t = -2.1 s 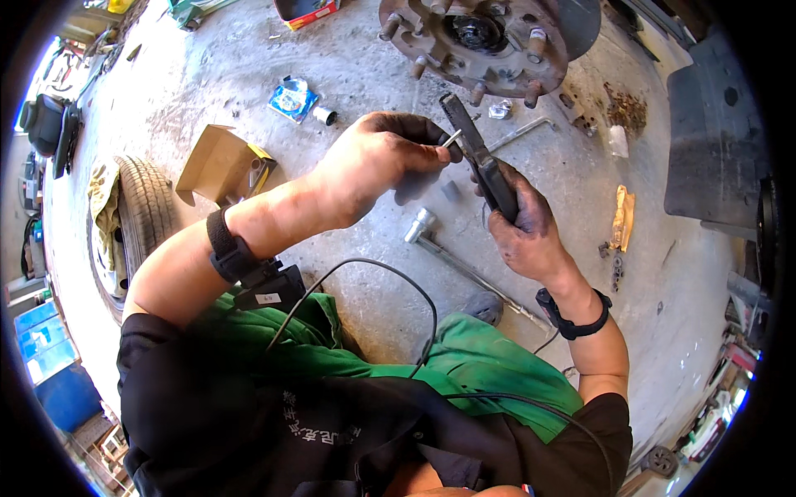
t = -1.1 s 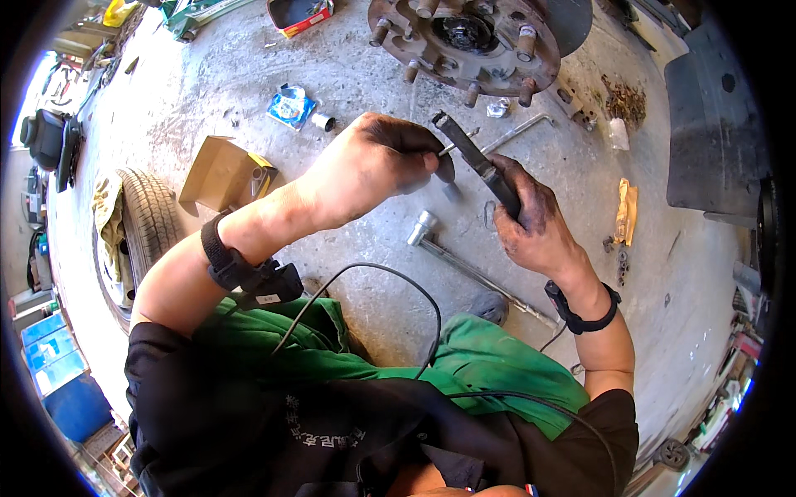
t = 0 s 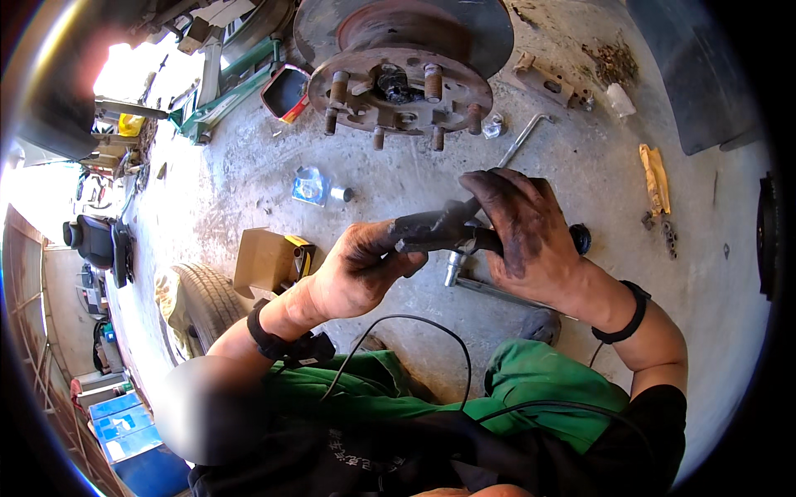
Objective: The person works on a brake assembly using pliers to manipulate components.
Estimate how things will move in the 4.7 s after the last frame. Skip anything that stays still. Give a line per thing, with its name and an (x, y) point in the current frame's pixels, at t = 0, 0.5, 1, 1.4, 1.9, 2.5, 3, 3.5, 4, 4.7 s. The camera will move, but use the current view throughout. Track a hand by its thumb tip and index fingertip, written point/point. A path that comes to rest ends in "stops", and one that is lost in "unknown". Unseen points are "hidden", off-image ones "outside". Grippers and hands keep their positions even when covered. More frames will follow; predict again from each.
black pliers: (463, 231) (459, 233) (461, 201) (482, 185) (512, 208) (509, 247) (526, 243) (517, 266) (520, 270) (542, 235)
metal cotter pin: (435, 225) (420, 236) (417, 209) (455, 179) (486, 196) (485, 237) (507, 233) (500, 250) (506, 238) (519, 206)
left hand: (418, 259)/(446, 233) (415, 261)/(443, 234) (453, 273)/(453, 187) (505, 194)/(502, 190) (535, 226)/(528, 215) (531, 278)/(537, 269) (552, 268)/(547, 265) (531, 293)/(538, 295) (534, 290)/(535, 290) (506, 205)/(501, 223)
right hand: (497, 241)/(477, 174) (496, 246)/(474, 179) (486, 233)/(477, 182) (500, 230)/(494, 213) (522, 254)/(518, 247) (511, 287)/(512, 285) (528, 284)/(523, 279) (516, 303)/(513, 300) (515, 302)/(513, 293) (540, 289)/(535, 253)

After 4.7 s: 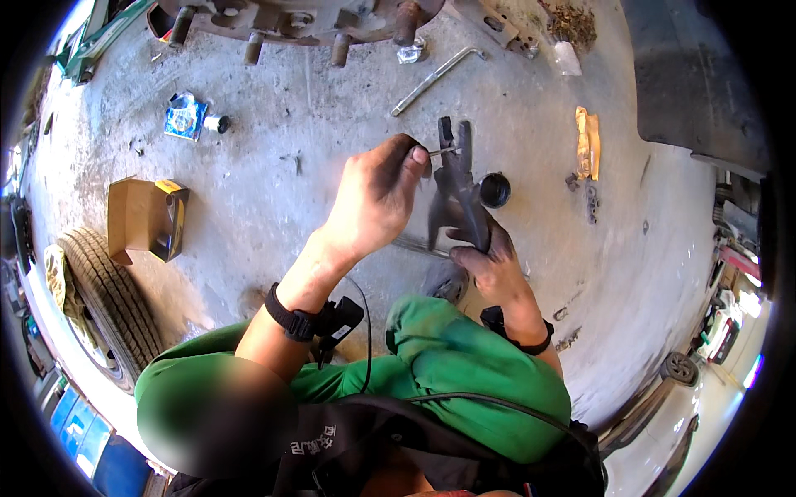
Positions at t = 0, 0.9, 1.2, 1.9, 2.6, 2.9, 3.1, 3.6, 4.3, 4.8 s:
black pliers: (461, 186) (480, 192) (480, 192) (477, 194) (470, 201) (458, 206) (454, 203) (447, 192) (470, 201) (465, 199)
metal cotter pin: (440, 152) (442, 148) (437, 145) (434, 146) (436, 154) (427, 165) (427, 164) (433, 159) (444, 149) (436, 150)
left hand: (424, 149)/(414, 169) (416, 137)/(413, 181) (415, 136)/(409, 177) (417, 136)/(406, 172) (465, 182)/(408, 180) (451, 186)/(408, 186) (450, 183)/(412, 183) (440, 176)/(408, 178) (436, 152)/(425, 164) (425, 155)/(420, 155)
right hand: (456, 250)/(451, 206) (486, 248)/(483, 207) (486, 244)/(484, 206) (481, 245)/(478, 212) (471, 244)/(474, 210) (465, 242)/(463, 215) (460, 239)/(458, 213) (454, 220)/(455, 198) (456, 251)/(450, 215) (459, 262)/(455, 251)

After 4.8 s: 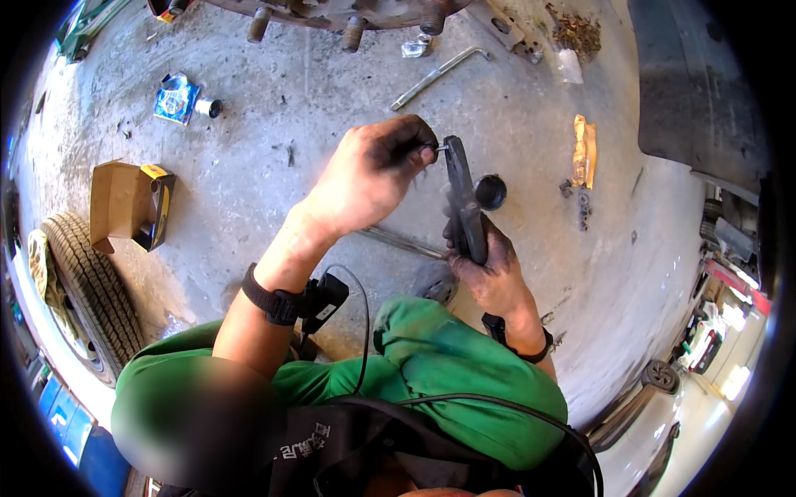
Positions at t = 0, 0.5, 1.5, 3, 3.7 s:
black pliers: (464, 200) (461, 197) (446, 193) (458, 217) (459, 221)
metal cotter pin: (440, 148) (437, 145) hidden (407, 177) (410, 183)
left hand: (430, 151)/(423, 151) (435, 156)/(420, 154) (448, 184)/(413, 187) (384, 185)/(374, 173) (388, 193)/(380, 179)
right hand: (455, 264)/(451, 253) (454, 255)/(452, 245) (450, 227)/(451, 203) (488, 257)/(475, 204) (489, 261)/(477, 216)

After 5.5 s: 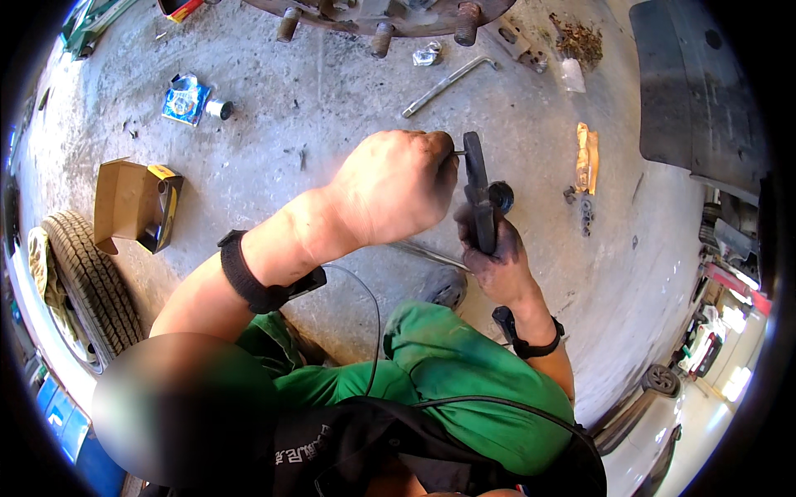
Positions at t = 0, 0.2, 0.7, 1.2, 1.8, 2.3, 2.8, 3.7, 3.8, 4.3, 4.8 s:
black pliers: (479, 191) (476, 192) (476, 188) (463, 187) (436, 183) (457, 179) (463, 184) (483, 203) (485, 204) (480, 202) (467, 206)
metal cotter pin: (458, 153) (458, 150) (455, 151) (442, 152) (438, 154) (435, 155) (443, 157) (468, 165) (469, 165) (460, 167) (449, 176)
left hand: (447, 168)/(434, 168) (447, 168)/(432, 171) (479, 191)/(429, 183) (465, 177)/(436, 180) (433, 180)/(410, 187) (445, 177)/(418, 172) (433, 173)/(428, 160) (453, 180)/(465, 165) (450, 175)/(464, 163) (472, 206)/(445, 179) (468, 212)/(427, 193)
right hand: (475, 248)/(464, 218) (471, 247)/(462, 223) (474, 238)/(475, 214) (464, 229)/(465, 210) (446, 213)/(447, 201) (461, 215)/(460, 202) (459, 235)/(464, 214) (460, 269)/(463, 262) (457, 281)/(462, 271) (457, 270)/(463, 262) (456, 246)/(458, 235)

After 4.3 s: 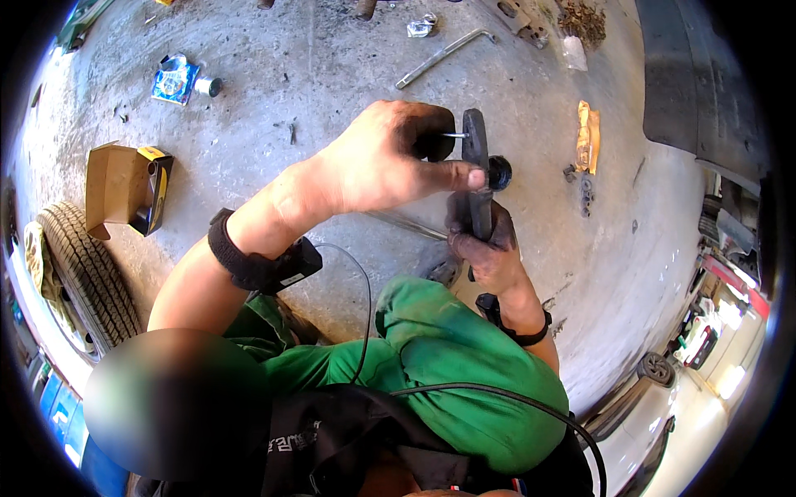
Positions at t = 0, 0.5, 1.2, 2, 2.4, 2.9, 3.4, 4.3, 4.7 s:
black pliers: (476, 175) (463, 179) (458, 174) (469, 192) (461, 204) (454, 204) (463, 193) (455, 180) (446, 178)
metal cotter pin: (454, 135) (442, 146) (437, 140) (436, 165) (431, 168) (421, 173) (437, 158) (431, 143) (427, 142)
left hand: (466, 177)/(438, 149) (462, 184)/(420, 164) (456, 178)/(408, 156) (445, 204)/(398, 203) (428, 201)/(395, 200) (405, 205)/(368, 195) (432, 146)/(413, 182) (466, 171)/(412, 167) (455, 167)/(419, 159)
right hand: (451, 246)/(458, 238) (451, 220)/(453, 209) (447, 212)/(449, 200) (462, 244)/(450, 220) (460, 261)/(444, 225) (456, 261)/(437, 230) (458, 256)/(437, 211) (440, 223)/(445, 212) (431, 215)/(437, 206)

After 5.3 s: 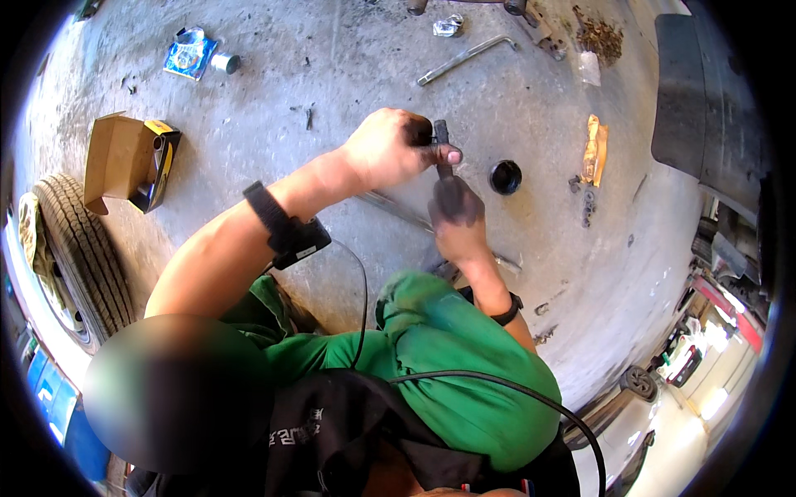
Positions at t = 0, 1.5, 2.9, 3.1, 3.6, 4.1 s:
black pliers: (445, 169) (491, 161) (473, 152) (468, 160) (460, 160) (458, 153)
metal cotter pin: (433, 139) (476, 96) (461, 113) (454, 122) hidden hidden
left hand: (460, 161)/(416, 154) (459, 103)/(462, 106) (482, 157)/(433, 130) (469, 160)/(426, 133) (463, 162)/(447, 150) (466, 159)/(440, 142)
right hand: (434, 201)/(438, 194) (467, 212)/(458, 170) (455, 205)/(459, 201) (458, 213)/(461, 204) (453, 198)/(457, 182) (456, 190)/(457, 173)

